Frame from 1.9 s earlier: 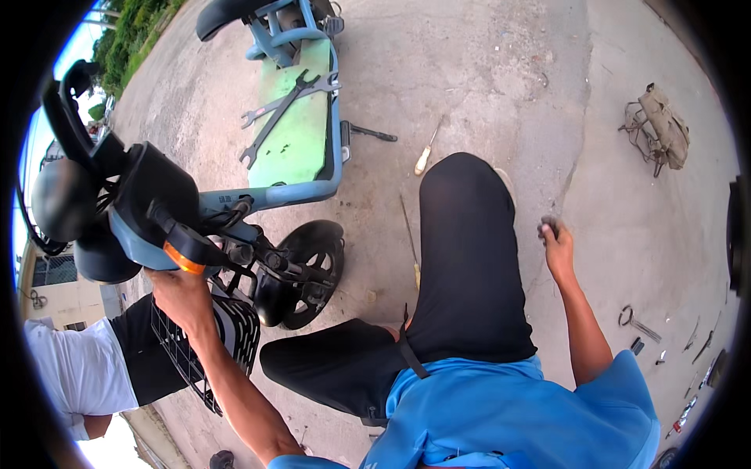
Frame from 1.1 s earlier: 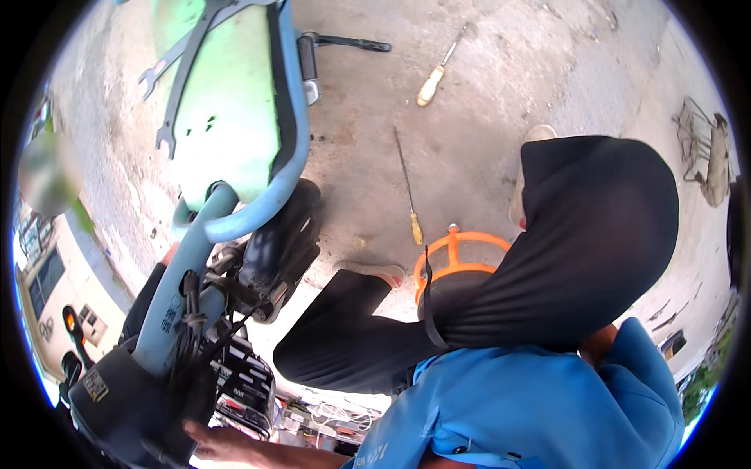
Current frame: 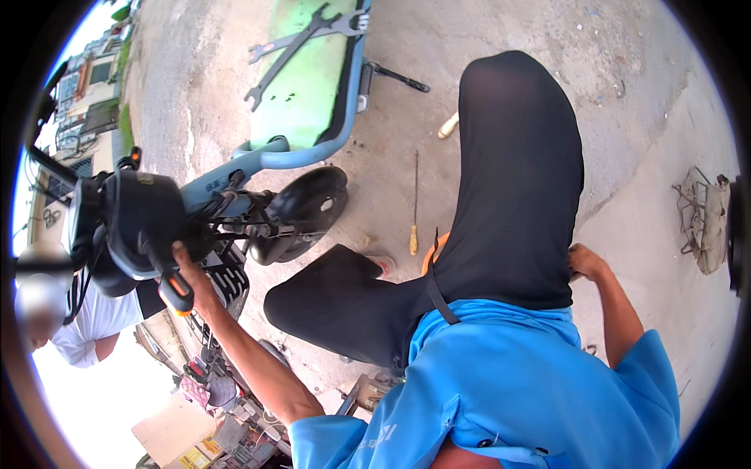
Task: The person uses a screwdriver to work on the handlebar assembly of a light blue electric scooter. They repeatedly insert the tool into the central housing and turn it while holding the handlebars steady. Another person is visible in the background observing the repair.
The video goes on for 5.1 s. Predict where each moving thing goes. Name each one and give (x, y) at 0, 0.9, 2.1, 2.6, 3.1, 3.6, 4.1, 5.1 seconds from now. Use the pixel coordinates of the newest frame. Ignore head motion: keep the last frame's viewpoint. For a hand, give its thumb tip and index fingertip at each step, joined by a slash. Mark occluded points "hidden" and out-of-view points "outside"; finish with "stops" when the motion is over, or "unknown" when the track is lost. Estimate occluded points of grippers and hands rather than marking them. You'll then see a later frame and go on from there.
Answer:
long screwdriver with yellow handle: (415, 211) (415, 211) (415, 211) (421, 203) (422, 196) (424, 172) stops
light blue scooter's handlebar assembly: (138, 223) (117, 287) (141, 212) (129, 252) (130, 248) (143, 252) hidden hidden
left hand: (177, 242)/(172, 249) (194, 214)/(160, 226) (174, 236)/(164, 240) (163, 273)/(171, 276) (148, 290)/(155, 286) (154, 274)/(159, 272) (157, 269)/(162, 270) (153, 252)/(157, 255)

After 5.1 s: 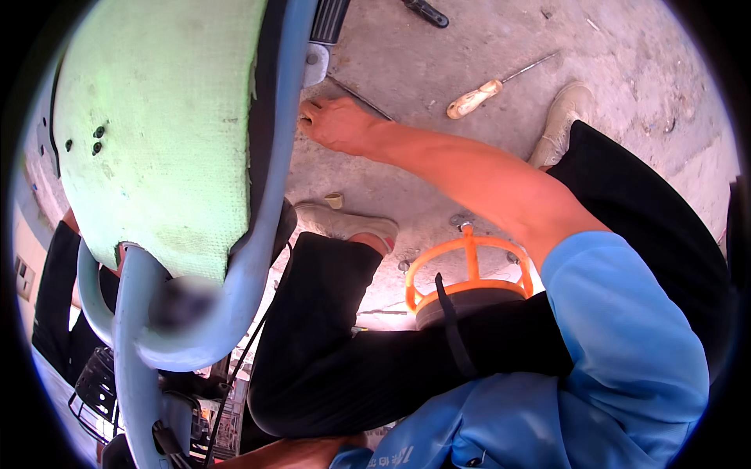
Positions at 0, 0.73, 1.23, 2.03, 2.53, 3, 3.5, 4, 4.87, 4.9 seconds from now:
long screwdriver with yellow handle: (381, 113) (381, 113) (408, 139) (434, 111) (448, 95) (413, 116) (389, 146) (322, 169) (235, 407) (236, 407)
light blue scooter's handlebar assembly: hidden (146, 466) outside outside outside outside (134, 468) outside (112, 453) (113, 455)
left hand: outside/(135, 457) outside outside outside outside outside/(174, 468) outside/(168, 467) outside (182, 451)/(164, 448) (183, 453)/(164, 448)
right hand: (319, 131)/(311, 122) (347, 124)/(334, 118) (371, 123)/(357, 118) (360, 99)/(346, 78) (343, 110)/(339, 106) (362, 146)/(353, 134) (369, 196)/(356, 178) (269, 302)/(261, 285) outside/(189, 468) outside/(191, 468)

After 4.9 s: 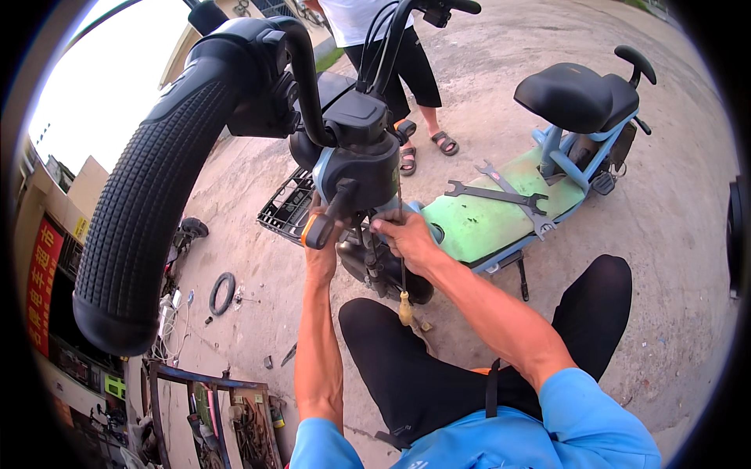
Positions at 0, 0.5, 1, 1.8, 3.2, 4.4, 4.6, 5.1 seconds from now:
long screwdriver with yellow handle: (404, 265) (388, 262) (409, 261) (444, 259) (405, 247) (414, 245) (422, 247) (430, 239)
left hand: (338, 223)/(329, 208) (353, 230)/(350, 221) (347, 224)/(344, 219) (349, 227)/(339, 211) (366, 233)/(355, 220) (408, 258)/(398, 242) (422, 247)/(425, 242) (419, 228)/(427, 229)
right hand: (374, 223)/(375, 225) (358, 225)/(360, 233) (390, 233)/(393, 246) (382, 239)/(388, 243) (386, 224)/(380, 233) (397, 220)/(390, 216) (403, 224)/(397, 219) (486, 281)/(492, 242)

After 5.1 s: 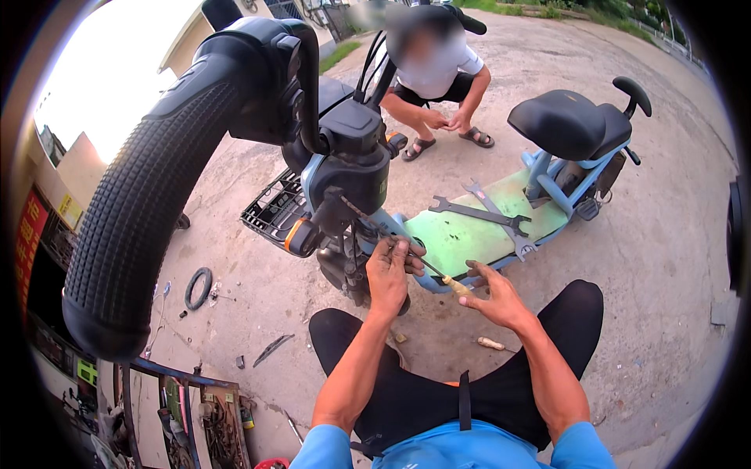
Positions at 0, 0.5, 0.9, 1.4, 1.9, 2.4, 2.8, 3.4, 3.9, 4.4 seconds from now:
long screwdriver with yellow handle: (412, 252) (417, 248) (422, 242) (441, 218) (445, 212) (440, 217) (441, 216) (441, 213) (437, 208) (464, 198)
left hand: (403, 240)/(410, 242) (399, 232)/(408, 234) (399, 224)/(409, 227) (409, 202)/(421, 207) (396, 212)/(375, 201) (372, 208)/(332, 190) (371, 206)/(332, 188) (369, 207)/(332, 190) (365, 263)/(363, 261) (304, 209)/(300, 193)
right hand: (464, 298)/(473, 259) (476, 298)/(475, 273) (488, 289)/(485, 267) (531, 244)/(521, 232) (537, 231)/(522, 225) (529, 238)/(514, 234) (529, 238)/(513, 235) (532, 234)/(517, 228) (525, 234)/(515, 222) (543, 226)/(531, 214)

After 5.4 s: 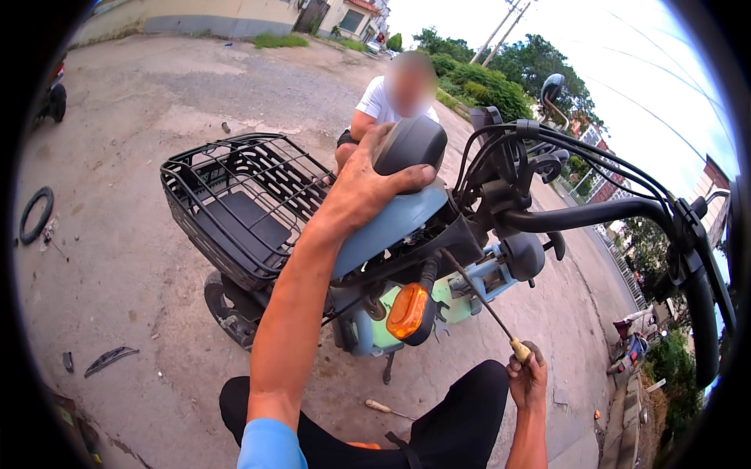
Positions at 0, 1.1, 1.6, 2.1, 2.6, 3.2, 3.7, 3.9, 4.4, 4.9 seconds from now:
long screwdriver with yellow handle: (488, 308) (487, 320) (487, 319) (485, 322) (471, 322) (467, 323) (469, 318) (471, 320) (524, 336) (564, 355)
light blue scooter's handlebar assembly: (422, 234) (424, 233) (425, 235) (425, 235) (435, 232) stops
left hand: (434, 177)/(389, 133) (444, 177)/(402, 136) (448, 187)/(406, 139) (439, 188)/(397, 136) (434, 186)/(394, 135) (433, 186)/(392, 134) (440, 190)/(399, 133) (438, 189)/(398, 130) (430, 187)/(396, 135) (424, 188)/(389, 137)
right hand: (535, 354)/(523, 343) (523, 367)/(519, 352) (530, 364)/(520, 352) (543, 353)/(526, 349) (527, 363)/(511, 362) (524, 360)/(506, 361) (536, 351)/(517, 351) (539, 354)/(517, 348) (577, 368)/(561, 376) (562, 405)/(559, 396)

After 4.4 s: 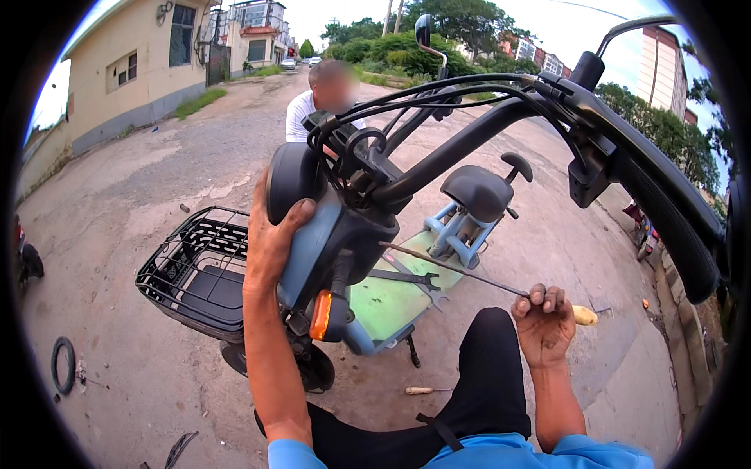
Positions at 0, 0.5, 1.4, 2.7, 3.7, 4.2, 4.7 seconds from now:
long screwdriver with yellow handle: (490, 284) (486, 309) (479, 296) (461, 271) (603, 295) (427, 261) (373, 249)
light blue scooter's handlebar assembly: (340, 237) (338, 237) (342, 235) (326, 240) (319, 236) (348, 237) (322, 237)
left hand: (313, 202)/(282, 166) (312, 203)/(280, 170) (316, 204)/(282, 169) (284, 221)/(257, 200) (286, 217)/(256, 199) (340, 246)/(333, 228) (332, 257)/(284, 227)
right hand: (563, 293)/(548, 308) (503, 364)/(502, 353) (502, 323)/(491, 331) (483, 273)/(469, 286) (554, 263)/(541, 275) (404, 234)/(403, 249) (361, 239)/(346, 227)

